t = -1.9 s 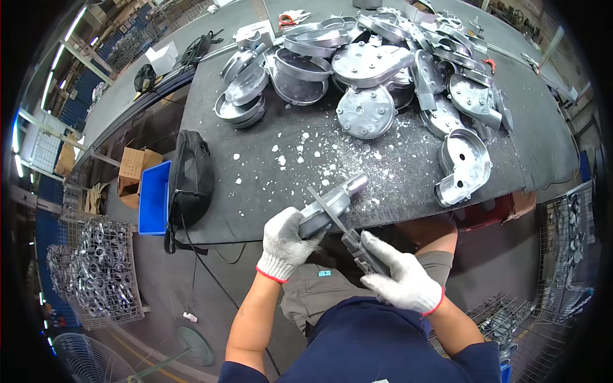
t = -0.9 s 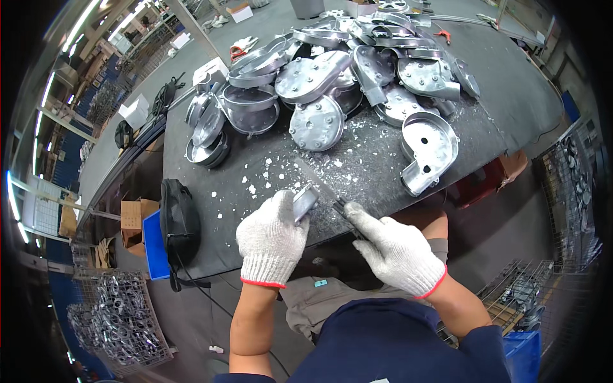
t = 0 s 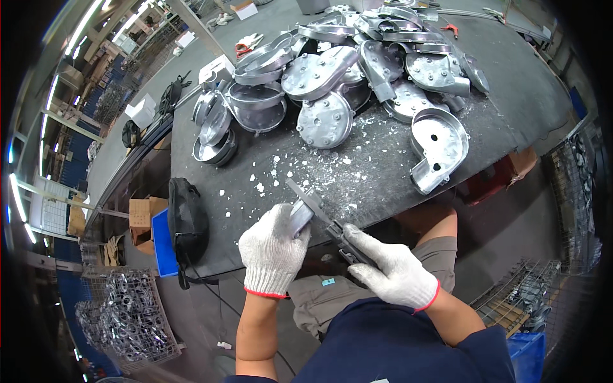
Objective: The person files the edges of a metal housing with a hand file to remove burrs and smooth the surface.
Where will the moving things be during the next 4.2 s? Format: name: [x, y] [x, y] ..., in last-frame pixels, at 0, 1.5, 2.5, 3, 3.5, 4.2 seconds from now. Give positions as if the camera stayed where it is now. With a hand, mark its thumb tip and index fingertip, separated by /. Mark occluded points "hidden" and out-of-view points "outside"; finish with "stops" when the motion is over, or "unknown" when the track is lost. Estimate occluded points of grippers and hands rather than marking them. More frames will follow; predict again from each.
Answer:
hand file with dark handle: [336, 231] [347, 219] [344, 229] [342, 237] [370, 208] [356, 211]
silver cast metal housing: [298, 218] [285, 205] [313, 212] [313, 210] [314, 200] [310, 203]
left hand: [306, 224]/[291, 211] [297, 217]/[256, 202] [321, 222]/[300, 221] [322, 221]/[304, 218] [330, 199]/[314, 192] [327, 201]/[311, 194]
right hand: [355, 270]/[349, 229] [354, 254]/[356, 208] [356, 264]/[357, 219] [353, 264]/[345, 238] [376, 238]/[377, 196] [372, 245]/[366, 207]

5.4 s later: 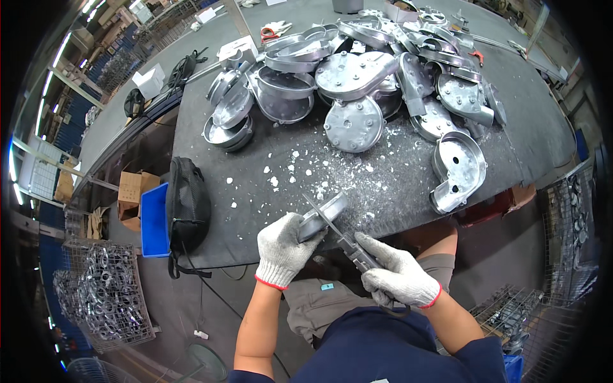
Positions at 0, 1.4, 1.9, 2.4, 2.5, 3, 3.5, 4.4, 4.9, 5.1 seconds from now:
hand file with dark handle: [349, 246] [372, 236] [358, 242] [352, 243] [345, 245] [364, 226] [368, 215] [359, 227] [353, 227] [344, 238]
silver cast metal housing: [320, 217] [337, 210] [338, 208] [336, 200] [335, 197] [339, 200] [344, 192] [331, 193] [314, 205] [295, 212]
left hand: [323, 232]/[304, 224] [333, 232]/[327, 219] [333, 229]/[331, 218] [337, 221]/[336, 212] [337, 218]/[333, 208] [342, 213]/[337, 206] [345, 200]/[334, 198] [334, 203]/[324, 201] [311, 220]/[307, 211] [288, 236]/[284, 223]
right hand: [367, 277]/[358, 239] [381, 280]/[386, 228] [370, 279]/[368, 234] [369, 276]/[363, 240] [363, 283]/[357, 241] [378, 266]/[374, 230] [385, 255]/[380, 219] [376, 262]/[369, 224] [369, 265]/[363, 225] [364, 275]/[352, 239]

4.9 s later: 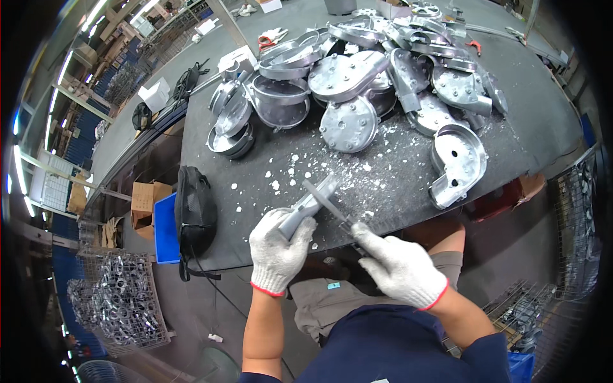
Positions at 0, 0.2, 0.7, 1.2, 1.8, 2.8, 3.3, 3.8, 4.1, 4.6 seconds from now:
hand file with dark handle: [349, 226] [341, 238] [310, 256] [308, 261] [306, 264] [347, 224] [393, 255] [394, 249] [387, 242] [389, 241]
silver cast metal housing: [308, 206] [292, 214] [291, 221] [291, 218] [292, 217] [296, 212] [462, 156] stops
silver cast metal housing: [349, 124] [349, 124] [349, 124] [349, 124] [349, 124] [349, 124] [349, 124] [349, 124] [349, 124] [329, 111]
left hand: [308, 221]/[304, 213] [288, 237]/[284, 225] [285, 243]/[283, 233] [285, 243]/[282, 231] [287, 243]/[285, 234] [290, 235]/[285, 228] [449, 201]/[464, 187] [452, 205]/[458, 180] [422, 177]/[421, 138] [324, 140]/[309, 100]
right hand: [366, 263]/[359, 224] [362, 274]/[348, 238] [335, 285]/[324, 252] [335, 294]/[321, 256] [332, 295]/[317, 258] [356, 260]/[356, 221] [391, 277]/[397, 241] stops

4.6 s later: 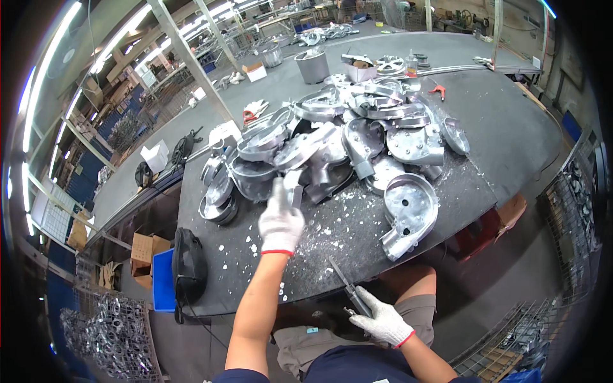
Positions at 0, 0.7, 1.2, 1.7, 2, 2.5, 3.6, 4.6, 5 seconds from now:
hand file with dark handle: [351, 292] [351, 292] [334, 297] [316, 289] [312, 283] [315, 273] [317, 280] [319, 289] [319, 278]
silver cast metal housing: [291, 187] [291, 268] [272, 271] [280, 265] [282, 265] [290, 262] [295, 267] [292, 269] [289, 268]
left hand: [290, 210]/[276, 177] [275, 244]/[265, 246] [254, 255]/[248, 236] [255, 252]/[249, 237] [260, 252]/[255, 236] [273, 252]/[270, 234] [274, 270]/[276, 256] [273, 277]/[274, 264] [269, 265]/[270, 251]
right hand: [351, 319]/[360, 290] [345, 325]/[361, 293] [338, 328]/[345, 289] [327, 313]/[323, 289] [324, 309]/[318, 284] [335, 298]/[324, 278] [334, 305]/[327, 281] [336, 303]/[325, 293] [339, 302]/[327, 281]

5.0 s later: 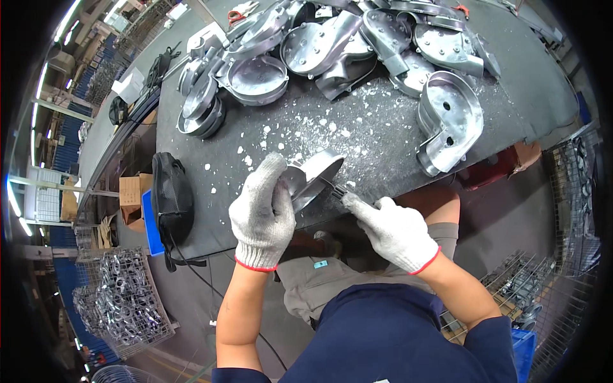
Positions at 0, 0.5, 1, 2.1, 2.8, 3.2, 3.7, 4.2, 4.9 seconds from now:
hand file with dark handle: [339, 193] [346, 208] [356, 219] [309, 234] [307, 234] [311, 234] [305, 234] [310, 219] [309, 232]
silver cast metal housing: [310, 181] [311, 176] [293, 175] [298, 178] [293, 180] [293, 180] [294, 182] [306, 179] [306, 186]
left hand: [276, 179]/[278, 157] [280, 176]/[278, 153] [271, 140]/[277, 131] [235, 152]/[262, 155] [222, 159]/[248, 161] [216, 160]/[245, 163] [214, 162]/[247, 165] [246, 160]/[275, 164] [251, 177]/[281, 181]
right hand: [364, 226]/[351, 198] [356, 228]/[350, 200] [363, 266]/[371, 211] [334, 267]/[321, 231] [333, 267]/[316, 231] [334, 268]/[318, 230] [332, 266]/[314, 231] [340, 258]/[322, 224] [334, 266]/[320, 230]

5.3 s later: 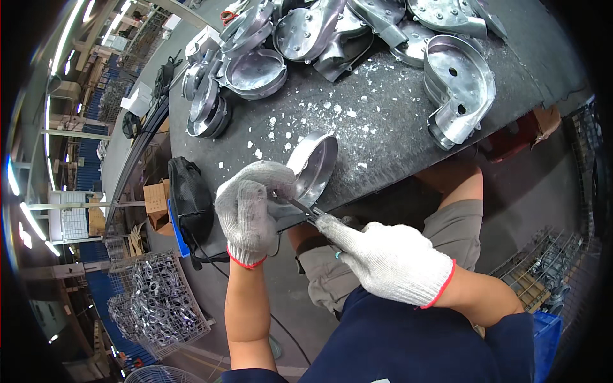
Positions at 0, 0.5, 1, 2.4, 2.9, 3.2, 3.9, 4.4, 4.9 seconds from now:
hand file with dark handle: [314, 215] [313, 217] [316, 224] [390, 204] [375, 195] [362, 206] [356, 195] [359, 201] [363, 191]
silver cast metal housing: [307, 172] [306, 172] [309, 173] [291, 153] [304, 150] [300, 155] [301, 154] [301, 154] [308, 142]
left hand: [251, 179]/[281, 173] [252, 191]/[282, 178] [254, 184]/[284, 176] [257, 144]/[251, 125] [281, 153]/[286, 112] [271, 160]/[272, 117] [275, 159]/[277, 119] [275, 162]/[278, 121] [292, 150]/[292, 108]
right hand: [350, 260]/[325, 220] [344, 257]/[326, 221] [345, 246]/[327, 217] [391, 250]/[401, 191] [388, 237]/[382, 192] [385, 234]/[372, 202] [380, 218]/[362, 194] [386, 221]/[366, 198] [378, 235]/[373, 187]

